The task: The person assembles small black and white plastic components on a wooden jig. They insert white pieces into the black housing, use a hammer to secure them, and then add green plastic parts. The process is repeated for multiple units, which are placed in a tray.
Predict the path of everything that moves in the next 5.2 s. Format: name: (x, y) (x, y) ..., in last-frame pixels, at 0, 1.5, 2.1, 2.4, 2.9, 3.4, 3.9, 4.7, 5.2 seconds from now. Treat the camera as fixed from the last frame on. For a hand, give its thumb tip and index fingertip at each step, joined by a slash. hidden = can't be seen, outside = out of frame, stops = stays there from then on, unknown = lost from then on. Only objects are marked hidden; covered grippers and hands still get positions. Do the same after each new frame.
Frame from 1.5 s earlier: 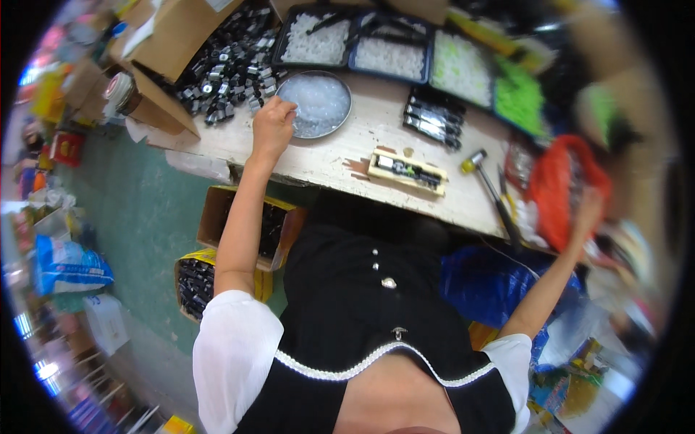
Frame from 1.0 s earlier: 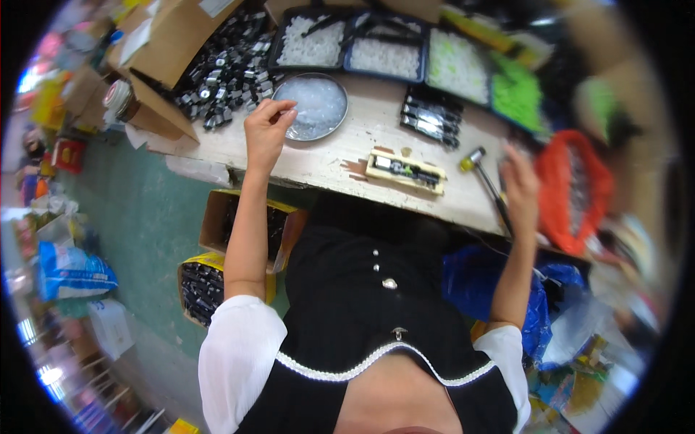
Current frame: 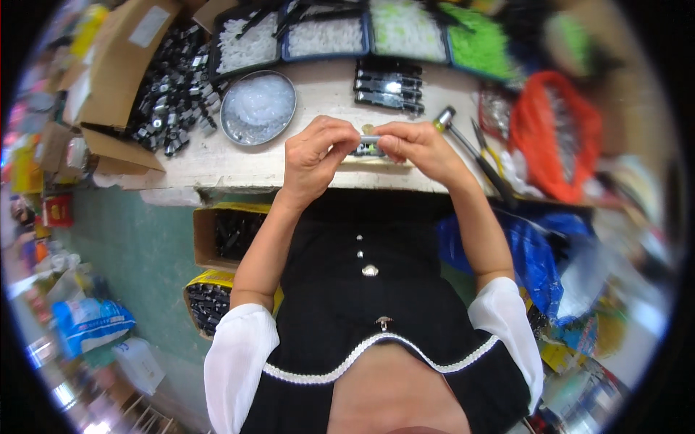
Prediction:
yellow-tipped hammer with black handle: (472, 152) (472, 152) (472, 152) (472, 152) (472, 152) (472, 152) (472, 152) (434, 165) (436, 178)
thin metal strip: (369, 139) (388, 149) (388, 149) (388, 149) (388, 149) hidden hidden hidden hidden
black plastic cover: hidden hidden (457, 22) (437, 51) (392, 120) (357, 145) (366, 148) (376, 151) (376, 151)
left hand: (352, 143)/(357, 137) (365, 155)/(366, 150) (365, 158)/(366, 154) (367, 160)/(366, 156) (350, 162)/(345, 141) (339, 158)/(333, 131) (342, 155)/(355, 136) (337, 149)/(369, 149) (342, 155)/(372, 147)
right hand: (381, 141)/(371, 142) (405, 153)/(408, 152) (434, 77)/(434, 74) (448, 22)/(440, 11) (390, 133)/(391, 110) (365, 155)/(361, 137) (391, 144)/(391, 124) (420, 156)/(430, 156) (414, 169)/(425, 169)

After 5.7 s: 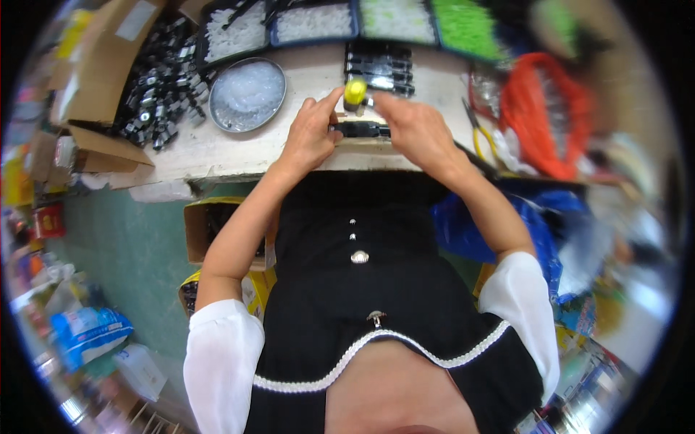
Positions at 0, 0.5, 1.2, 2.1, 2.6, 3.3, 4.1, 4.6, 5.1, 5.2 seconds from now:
yellow-tipped hammer with black handle: (407, 122) (390, 135) (454, 130) stops
black plastic housing with fitted parts: (362, 132) (362, 132) (377, 69) hidden hidden hidden hidden hidden hidden hidden
black plastic cover: (362, 129) (362, 129) (377, 68) hidden hidden hidden hidden hidden hidden hidden
black plastic housing: hidden hidden hidden outside (390, 43) (371, 130) (357, 128) (367, 129) stops
small black and silver part: hidden hidden hidden hidden (199, 119) (221, 137) (337, 128) stops
left hand: (335, 135)/(343, 88) (302, 148)/(290, 104) (360, 83)/(370, 63) (195, 133)/(189, 128) (210, 118)/(200, 118) (217, 129)/(216, 120) (334, 123)/(329, 121) (336, 121)/(331, 116) (307, 15)/(301, 10) (306, 16)/(302, 10)
right hand: (388, 113)/(381, 106) (356, 130)/(349, 112) (444, 117)/(445, 105) (351, 2)/outside (389, 62)/(385, 46) (341, 155)/(332, 125) (369, 135)/(367, 119) (400, 111)/(400, 102) (487, 93)/(484, 91) (487, 94)/(483, 92)

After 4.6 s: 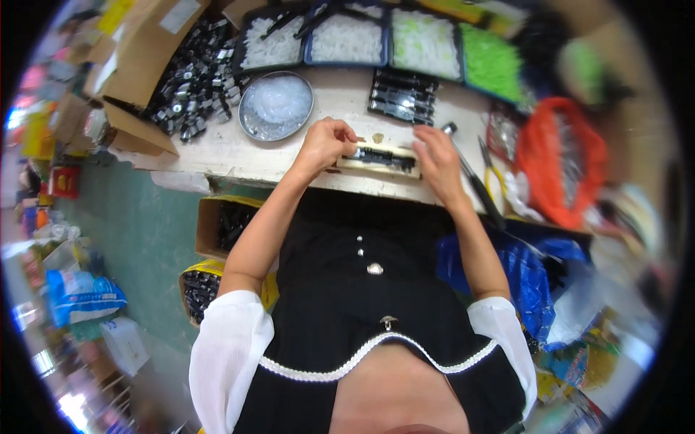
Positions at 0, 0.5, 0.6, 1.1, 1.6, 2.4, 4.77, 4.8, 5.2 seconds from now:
small white plastic piece: hidden hidden hidden (336, 33) (356, 101) (368, 145) (366, 155) stops
left hand: (356, 145)/(352, 139) (342, 37)/(337, 32) (341, 38)/(338, 32) (339, 37)/(341, 26) (357, 106)/(362, 93) (373, 153)/(380, 120) (365, 156)/(363, 142) (365, 156)/(363, 143) (402, 58)/(398, 51)
right hand: (417, 144)/(418, 135) (506, 133)/(504, 132) (506, 135)/(503, 132) (511, 135)/(509, 127) (487, 125)/(486, 122) (387, 142)/(381, 138) (399, 143)/(397, 139) (403, 142)/(400, 140) (430, 145)/(425, 138)

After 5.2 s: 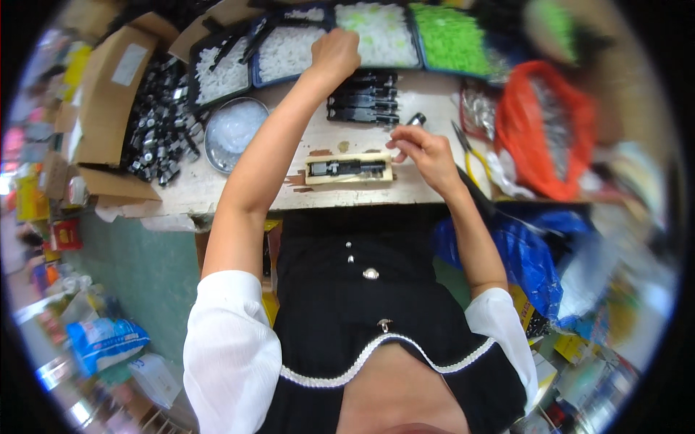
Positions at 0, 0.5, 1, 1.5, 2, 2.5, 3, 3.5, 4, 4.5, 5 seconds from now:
small white plastic insert: hidden hidden (381, 111) (364, 153) (354, 160) (347, 152) (344, 160) hidden hidden hidden hidden
left hand: (355, 55)/(350, 48) (347, 39)/(351, 38) (373, 110)/(378, 104) (358, 161)/(360, 156) (348, 167)/(351, 163) (343, 156)/(344, 147) (340, 177)/(341, 157) (341, 172)/(341, 158) (427, 77)/(424, 67) (424, 57)/(426, 52) (428, 41)/(424, 42)
right hand: (398, 142)/(393, 135) (400, 146)/(400, 140) (405, 129)/(407, 126) (376, 146)/(377, 143) (362, 154)/(358, 150) (355, 156)/(357, 151) (352, 169)/(351, 164) (362, 162)/(359, 155) (470, 116)/(468, 113) (475, 119)/(472, 112) (475, 111)/(471, 103)

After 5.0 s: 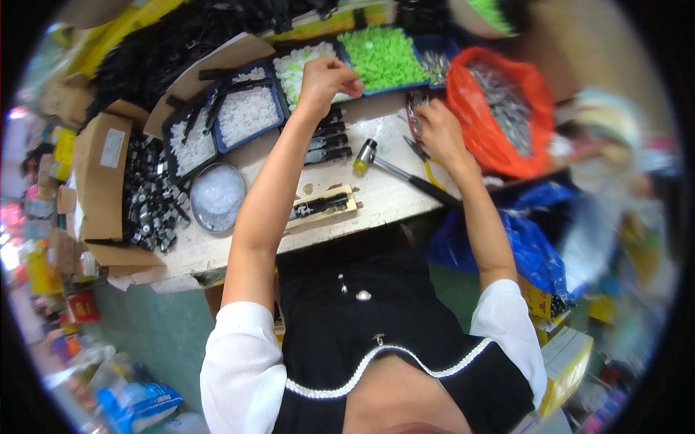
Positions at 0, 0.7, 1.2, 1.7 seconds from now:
small green plastic piece: (359, 84) (316, 175) (312, 199) (311, 208)
left hand: (356, 70)/(354, 72) (308, 179)/(319, 167) (308, 204)/(320, 189) (309, 210)/(318, 201)
right hand: (423, 119)/(417, 114) (332, 178)/(326, 175) (329, 190)/(317, 187) (328, 196)/(314, 195)

